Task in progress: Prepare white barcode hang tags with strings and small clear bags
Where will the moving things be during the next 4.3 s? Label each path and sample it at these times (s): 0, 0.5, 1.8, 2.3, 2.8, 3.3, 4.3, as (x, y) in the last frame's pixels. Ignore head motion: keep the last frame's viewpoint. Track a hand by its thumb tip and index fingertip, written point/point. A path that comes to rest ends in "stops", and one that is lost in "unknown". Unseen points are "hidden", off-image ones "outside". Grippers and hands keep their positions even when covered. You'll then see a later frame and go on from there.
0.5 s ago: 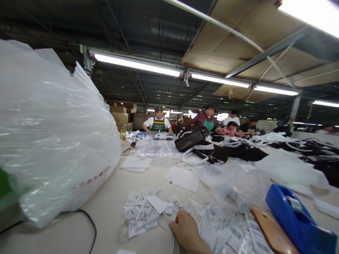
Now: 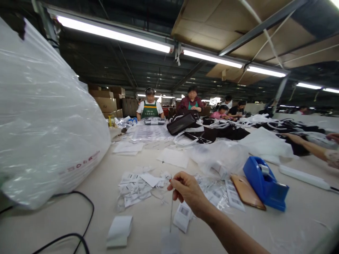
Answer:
white barcode hang tag with string: (171, 241) (185, 236) hidden hidden hidden hidden hidden
small clear plastic bag: hidden hidden (221, 200) (224, 204) (236, 220) (232, 220) (204, 239)
right hand: (172, 178)/(172, 183) (190, 180)/(193, 187) (238, 215)/(228, 207) (238, 213)/(237, 222) (263, 234)/(257, 234) (245, 217)/(237, 207) (224, 212)/(221, 218)

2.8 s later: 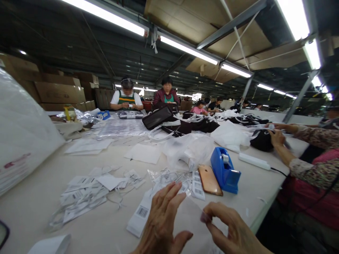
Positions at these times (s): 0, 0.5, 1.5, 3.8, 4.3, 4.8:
small clear plastic bag: (190, 215) (182, 219) (151, 247) hidden hidden hidden
left hand: (184, 225)/(185, 196) (176, 209)/(179, 215) (149, 225)/(146, 232) unknown
right hand: (211, 226)/(206, 227) (192, 215)/(189, 203) (179, 210)/(177, 215) unknown

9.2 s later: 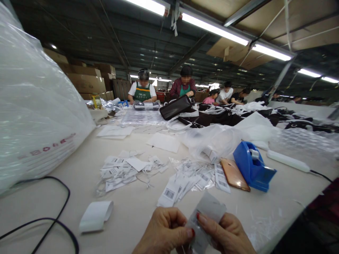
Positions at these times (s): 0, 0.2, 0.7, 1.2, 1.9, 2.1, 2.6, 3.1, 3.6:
white barcode hang tag with string: (204, 222) (201, 220) (193, 231) (186, 232) (179, 227) (178, 225) (178, 225) (184, 242) (193, 217)
small clear plastic bag: (194, 238) (192, 242) (188, 239) (184, 237) (178, 230) (178, 229) (179, 226) (184, 240) (195, 218)
left hand: (198, 231)/(189, 232) (198, 227)/(189, 230) (196, 226)/(185, 223) (193, 222)/(182, 220) (185, 208)/(178, 212) (183, 207)/(176, 210) (182, 206)/(175, 205) (190, 228)/(182, 222) (172, 188)/(189, 205)

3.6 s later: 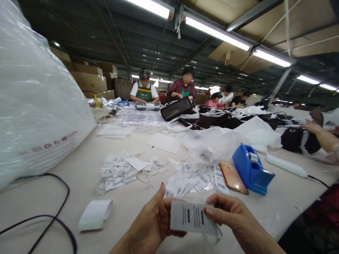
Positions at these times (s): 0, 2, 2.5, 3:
white barcode hang tag with string: (193, 218) (192, 230) (194, 235) (193, 233)
small clear plastic bag: (195, 219) (192, 230) (194, 235) (193, 233)
left hand: (173, 188)/(189, 206) (176, 211)/(178, 212) (177, 217)/(177, 217) (175, 214)/(178, 216)

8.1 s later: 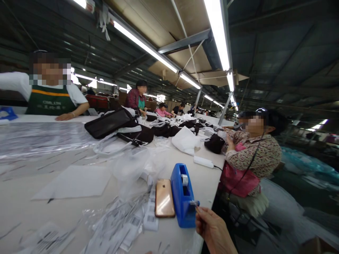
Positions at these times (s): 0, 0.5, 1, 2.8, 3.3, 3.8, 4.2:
piece of clear tape: (194, 203) (196, 206) (193, 245) hidden hidden hidden hidden
right hand: (196, 207)/(198, 212) (197, 212)/(198, 219) (198, 250)/outside (181, 239)/(182, 246) (185, 241)/(187, 251) (191, 248)/outside outside

